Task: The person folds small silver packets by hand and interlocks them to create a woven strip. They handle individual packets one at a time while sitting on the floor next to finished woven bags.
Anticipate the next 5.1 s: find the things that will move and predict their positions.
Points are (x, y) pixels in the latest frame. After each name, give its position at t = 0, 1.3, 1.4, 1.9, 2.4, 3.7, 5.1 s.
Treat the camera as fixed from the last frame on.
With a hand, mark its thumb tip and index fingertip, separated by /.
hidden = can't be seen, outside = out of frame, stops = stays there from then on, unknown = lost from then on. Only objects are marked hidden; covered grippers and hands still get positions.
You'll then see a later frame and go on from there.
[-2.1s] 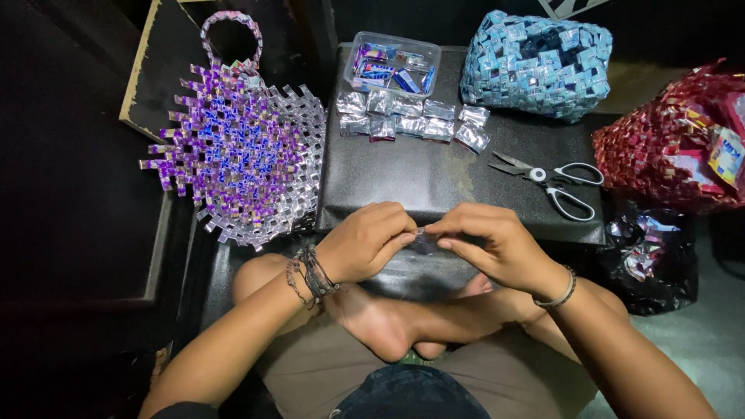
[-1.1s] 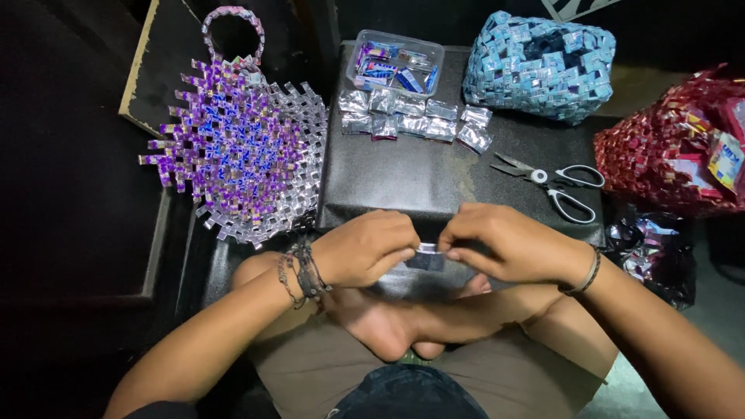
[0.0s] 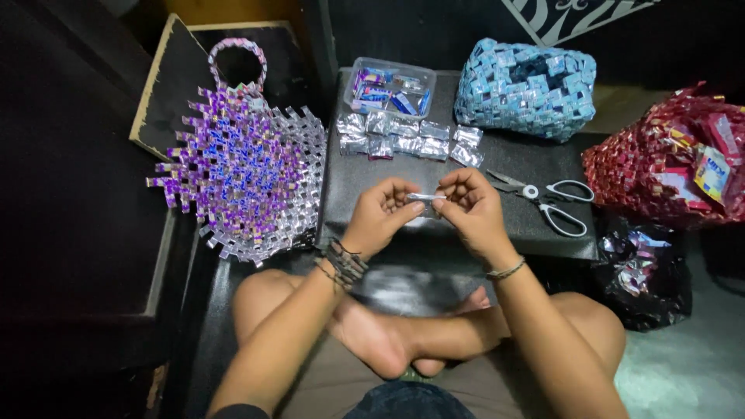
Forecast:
small silver foil packet: (425, 198) (414, 198) (413, 199) (416, 198) (408, 201) (420, 188) (419, 201)
left hand: (421, 208)/(416, 192) (403, 188)/(408, 196) (401, 189)/(406, 196) (409, 192)/(409, 192) (398, 186)/(403, 204) (418, 193)/(413, 193) (401, 200)/(410, 198)
right hand: (435, 202)/(445, 182) (426, 188)/(421, 196) (428, 188)/(420, 196) (428, 189)/(419, 194) (418, 190)/(418, 193) (427, 194)/(438, 186) (432, 200)/(426, 195)

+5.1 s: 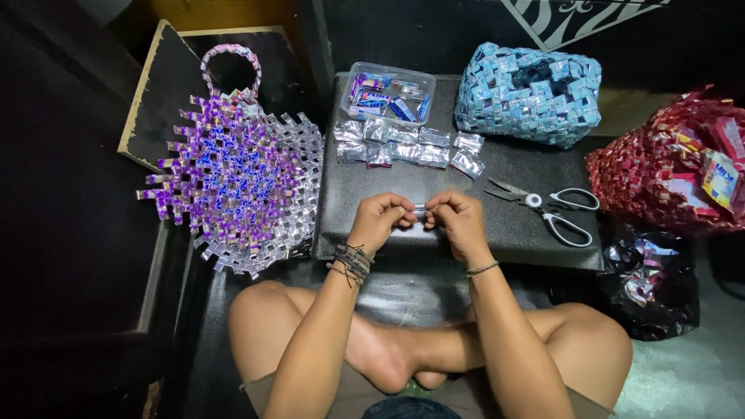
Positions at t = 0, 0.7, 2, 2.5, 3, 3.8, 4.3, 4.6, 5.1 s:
right hand: (434, 208)/(428, 203) (437, 212)/(426, 210) (423, 200)/(424, 200) (424, 200)/(425, 201) (429, 193)/(425, 198) stops

